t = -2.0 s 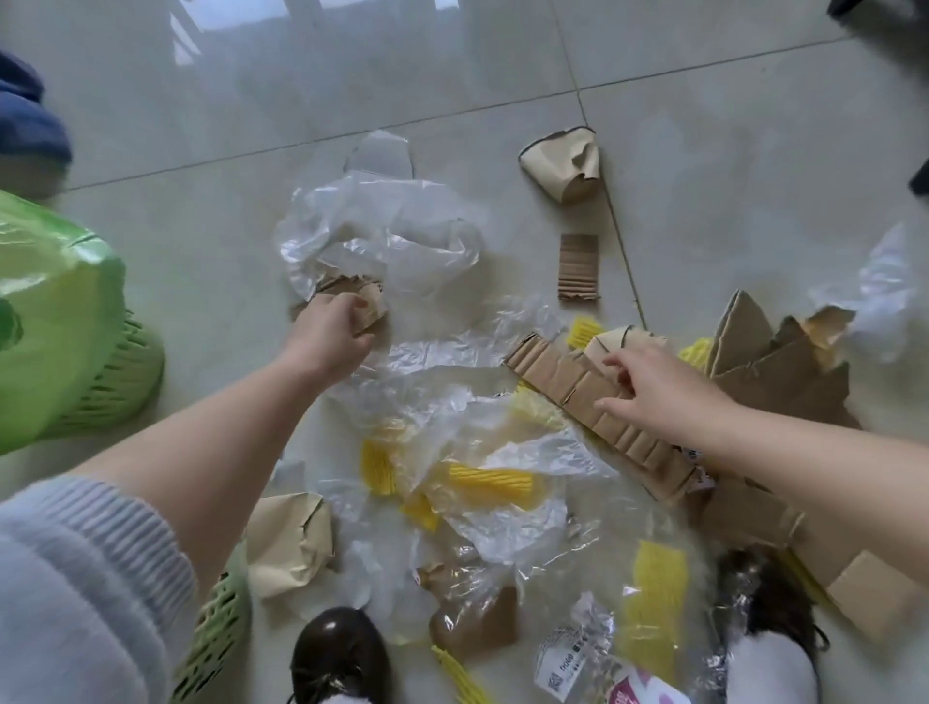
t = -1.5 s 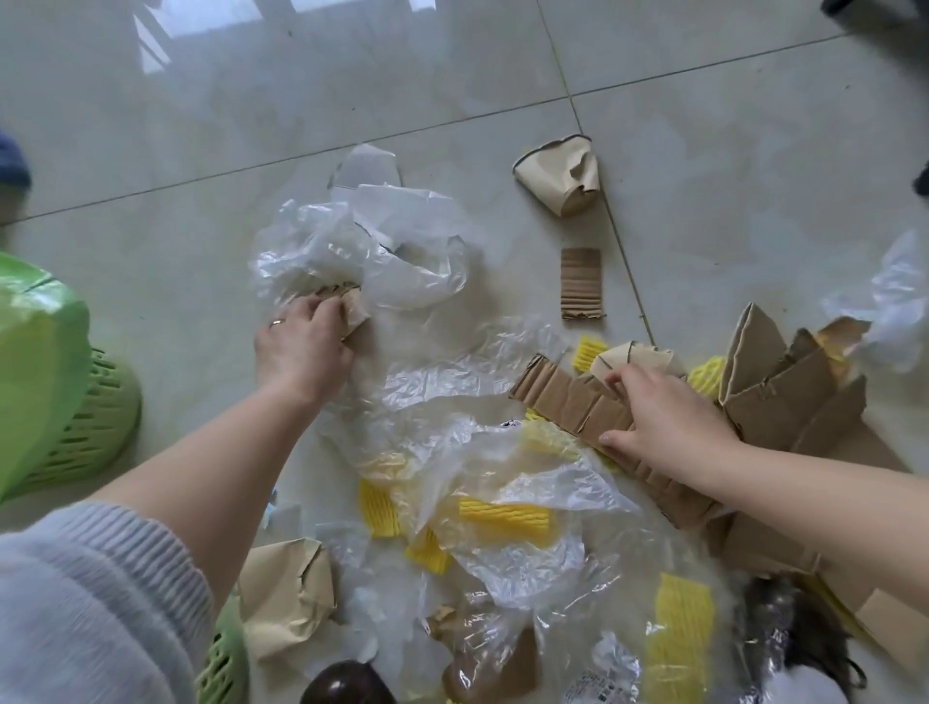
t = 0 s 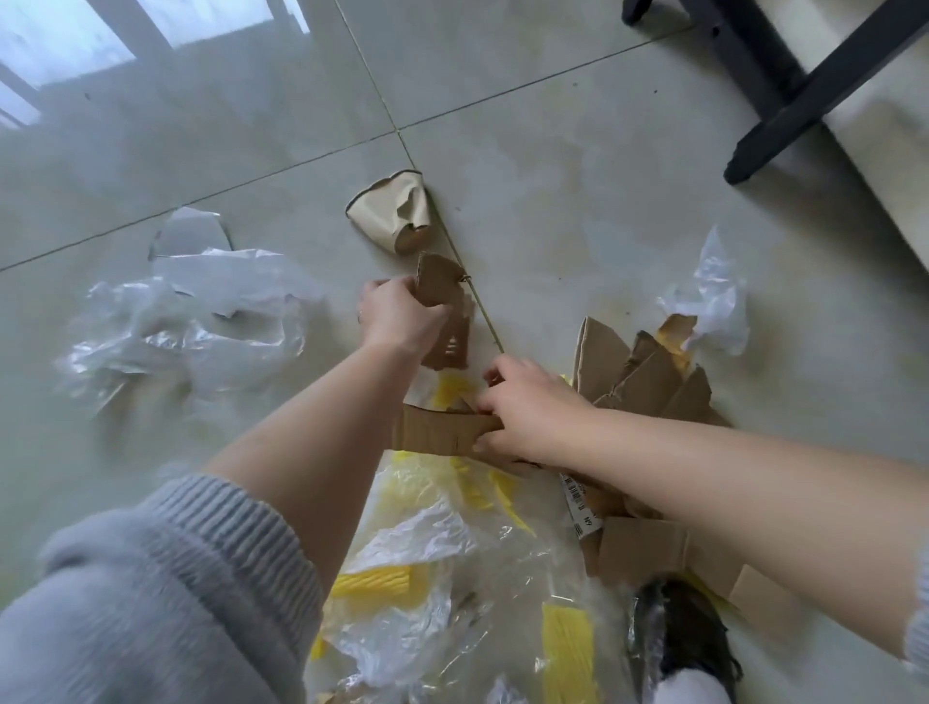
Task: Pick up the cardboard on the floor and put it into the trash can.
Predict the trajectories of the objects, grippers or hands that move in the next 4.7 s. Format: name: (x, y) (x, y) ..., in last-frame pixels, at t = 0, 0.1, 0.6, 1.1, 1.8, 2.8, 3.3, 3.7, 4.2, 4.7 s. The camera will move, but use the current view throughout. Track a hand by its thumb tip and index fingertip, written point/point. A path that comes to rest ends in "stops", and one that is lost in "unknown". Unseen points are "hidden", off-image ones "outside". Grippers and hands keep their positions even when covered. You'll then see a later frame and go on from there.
torn brown cardboard piece: (438, 280) (442, 283) (480, 278) (468, 296) (587, 380) (405, 308) hidden hidden hidden hidden
long creased cardboard strip: (453, 433) (459, 429) (463, 429) (472, 411) (773, 481) (841, 480) hidden hidden hidden hidden
small corrugated cardboard piece: (451, 341) (451, 341) (474, 346) (507, 339) (563, 327) (334, 239) hidden hidden hidden hidden
cardboard piece with orange tape: (639, 375) (639, 375) (639, 375) (639, 375) (639, 375) (502, 312) hidden hidden hidden outside
large flattened cardboard piece: (697, 552) (697, 552) (697, 552) (697, 552) (697, 552) (755, 535) hidden hidden hidden hidden
cardboard scrap with barcode label: (588, 515) (588, 515) (588, 515) (588, 515) (588, 515) (607, 520) (600, 488) stops
left hand: (449, 303)/(438, 303) (453, 306)/(436, 296) (480, 309)/(473, 305) (486, 288)/(459, 269) (613, 371)/(577, 363) (422, 276)/(383, 258) unknown
right hand: (468, 443)/(468, 411) (470, 436)/(468, 404) (470, 437)/(454, 395) (492, 431)/(483, 390) (754, 470)/(744, 452) (809, 445)/(825, 399) unknown

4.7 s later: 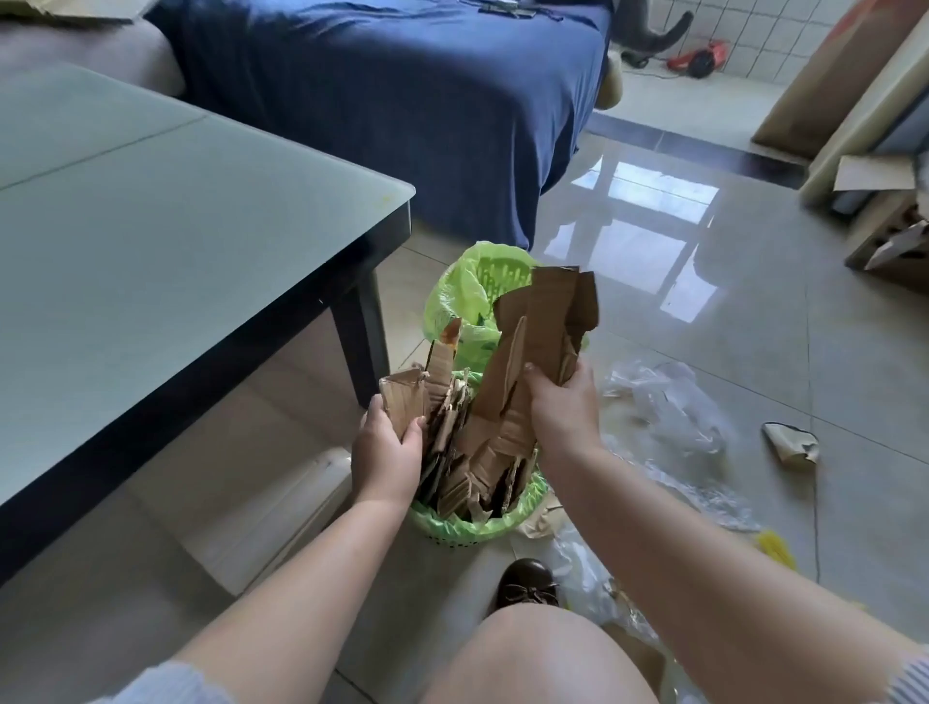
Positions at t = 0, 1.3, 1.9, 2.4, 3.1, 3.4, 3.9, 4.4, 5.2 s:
long creased cardboard strip: (540, 348) (487, 396) hidden hidden hidden hidden hidden hidden hidden
cardboard piece with orange tape: (440, 366) (443, 427) hidden hidden hidden hidden hidden hidden hidden
flattened tan paper cup: (543, 517) (543, 517) (543, 517) (544, 522) (546, 529) (551, 531) (548, 491) (544, 499) (603, 443)
small brown cardboard rectangle: (639, 653) (639, 653) (639, 653) (639, 653) (610, 648) (614, 652) (672, 561) (662, 552) (506, 544)
blue and white carton scrap: (520, 467) (520, 467) (520, 467) (520, 467) (520, 467) (521, 466) hidden hidden (559, 478)
white paperboard flap: hidden hidden hidden hidden (558, 562) (558, 562) (558, 562) (558, 562) (503, 530)
left hand: (415, 414)/(392, 399) (450, 476)/(441, 407) (597, 472)/(607, 456) (607, 523)/(610, 506) (542, 517)/(559, 496) (547, 518)/(556, 504) (548, 478)/(543, 470) (543, 477)/(542, 475) (581, 433)/(592, 426)
right hand: (529, 361)/(540, 348) (464, 469)/(472, 449) (702, 507)/(700, 493) (656, 654)/(641, 650) (638, 669)/(635, 621) (632, 650)/(636, 637) (661, 570)/(664, 563) (654, 561)/(653, 555) (535, 549)/(525, 542)

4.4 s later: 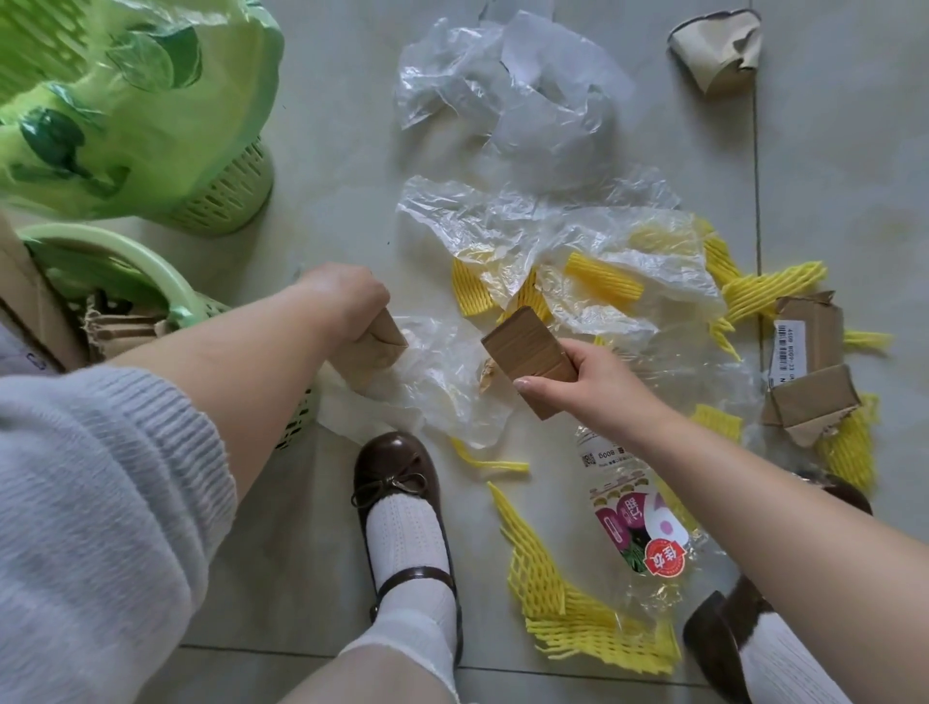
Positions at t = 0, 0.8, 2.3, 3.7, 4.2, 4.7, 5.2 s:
cardboard scrap with barcode label: (810, 366) (810, 366) (872, 330) (766, 150) (672, 37) (616, 79) outside
crushed brown paper cup: (717, 49) (717, 49) (717, 49) (717, 49) (717, 49) (674, 57) outside
flattened tan paper cup: (372, 345) (374, 245) (812, 346) (731, 211) (661, 110) (612, 142) (554, 25)
small brown cardboard rectangle: (528, 359) (347, 428) outside outside outside (724, 44) outside
blue and white carton scrap: hidden (373, 311) (841, 405) (735, 259) (684, 158) (644, 182) (593, 99)
white paperboard flap: (353, 411) (323, 426) outside outside outside (700, 40) outside
left hand: (354, 319)/(359, 313) (328, 248)/(350, 220) (832, 353)/(823, 339) (736, 221)/(749, 212) (661, 122)/(679, 97) (616, 151)/(627, 128) (567, 39)/(541, 30)
right hand: (514, 383)/(516, 369) (381, 419)/(375, 408) outside outside outside/(802, 8) (719, 41)/(722, 39) outside

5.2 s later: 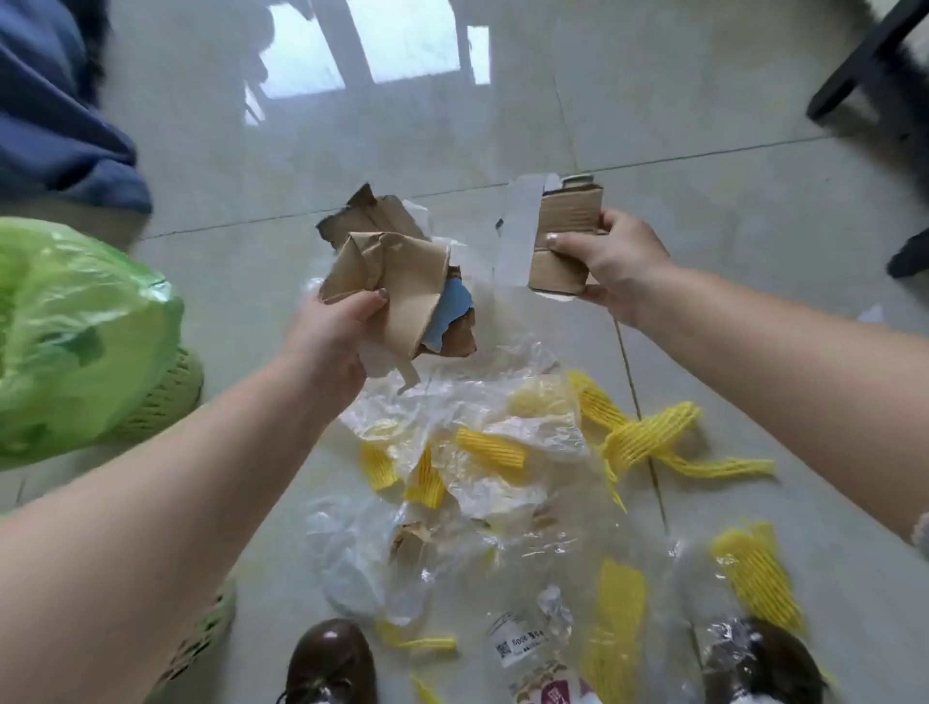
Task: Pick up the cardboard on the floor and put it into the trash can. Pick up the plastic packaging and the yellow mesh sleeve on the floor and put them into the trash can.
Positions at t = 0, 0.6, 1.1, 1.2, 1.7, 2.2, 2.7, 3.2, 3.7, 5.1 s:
cardboard scrap with barcode label: (370, 221) hidden outside outside outside outside hidden hidden hidden hidden
crushed brown paper cup: (575, 184) hidden hidden hidden hidden outside outside outside outside outside
flattened tan paper cup: (388, 284) outside outside outside outside outside outside outside hidden hidden
small brown cardboard rectangle: (566, 240) outside outside outside outside outside hidden hidden hidden hidden
blue and white carton scrap: (449, 311) outside outside hidden hidden hidden outside outside hidden hidden
white paperboard flap: (520, 229) outside outside outside hidden hidden hidden hidden hidden hidden
right hand: (546, 241)/(558, 219) outside outside outside outside outside outside outside outside (511, 442)/(470, 395)

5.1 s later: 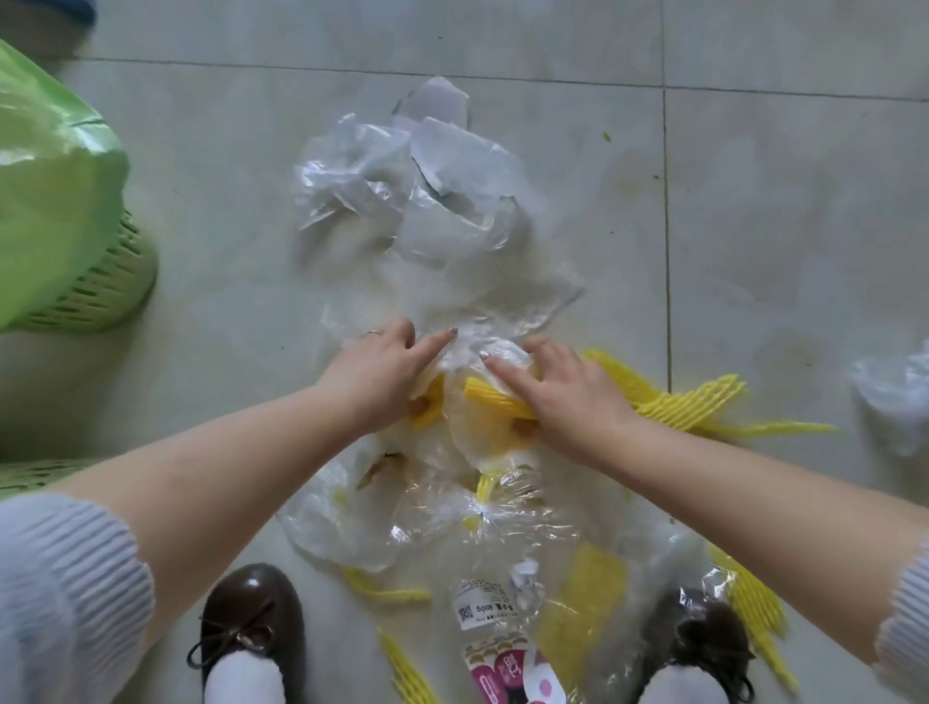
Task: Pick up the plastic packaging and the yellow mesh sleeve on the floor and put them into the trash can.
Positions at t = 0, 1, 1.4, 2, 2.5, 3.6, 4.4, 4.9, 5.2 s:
clear plastic wrap bunched with yellow mesh: (472, 380) (428, 210) outside outside outside outside stops
crumpled translucent plastic bag: (418, 186) hidden hidden hidden hidden (431, 184) (453, 274) (425, 306) (238, 55)
left hand: (422, 392)/(446, 324) (153, 161)/(118, 167) unknown
right hand: (521, 405)/(484, 343) (529, 242)/(556, 277) unknown

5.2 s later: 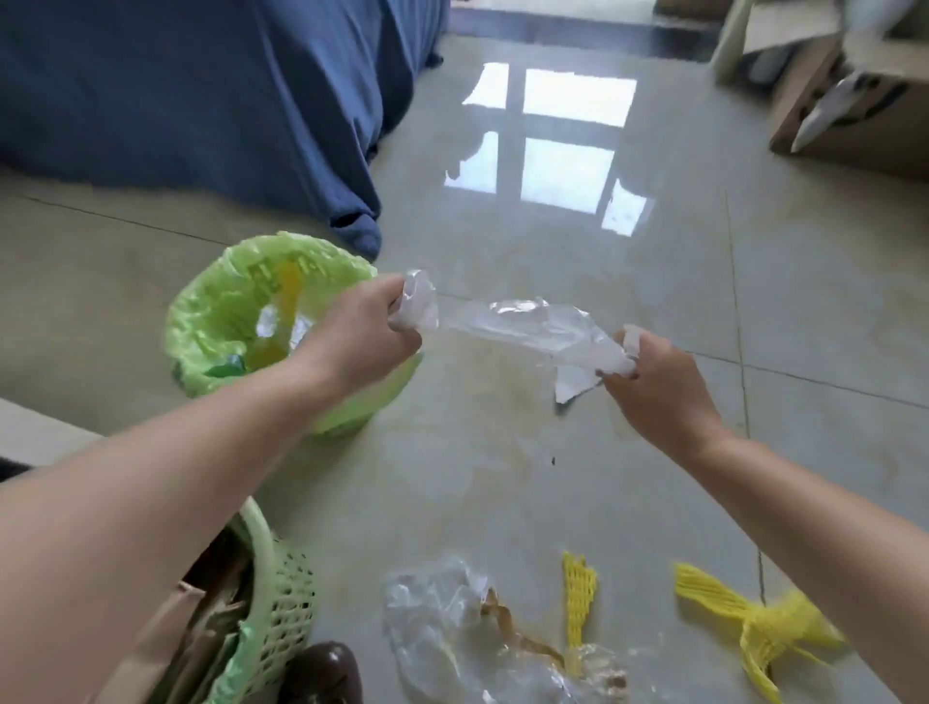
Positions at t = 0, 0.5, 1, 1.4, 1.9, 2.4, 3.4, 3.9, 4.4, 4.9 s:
crumpled translucent plastic bag: (520, 325) (262, 302) (278, 347) hidden hidden hidden hidden hidden hidden hidden
twisted yellow mesh sleeve: (766, 624) (766, 624) (766, 624) (766, 624) (766, 624) (774, 656) outside outside outside outside
left hand: (408, 322)/(403, 324) (269, 304)/(262, 305) (252, 321)/(264, 316) (414, 324)/(424, 308) (555, 659)/(599, 574) outside/(608, 686) outside outside outside outside
right hand: (609, 362)/(622, 373) (294, 281)/(267, 271) (292, 354)/(287, 302) (521, 358)/(500, 308) (761, 674)/(722, 571) (793, 681)/(768, 657) outside outside outside outside

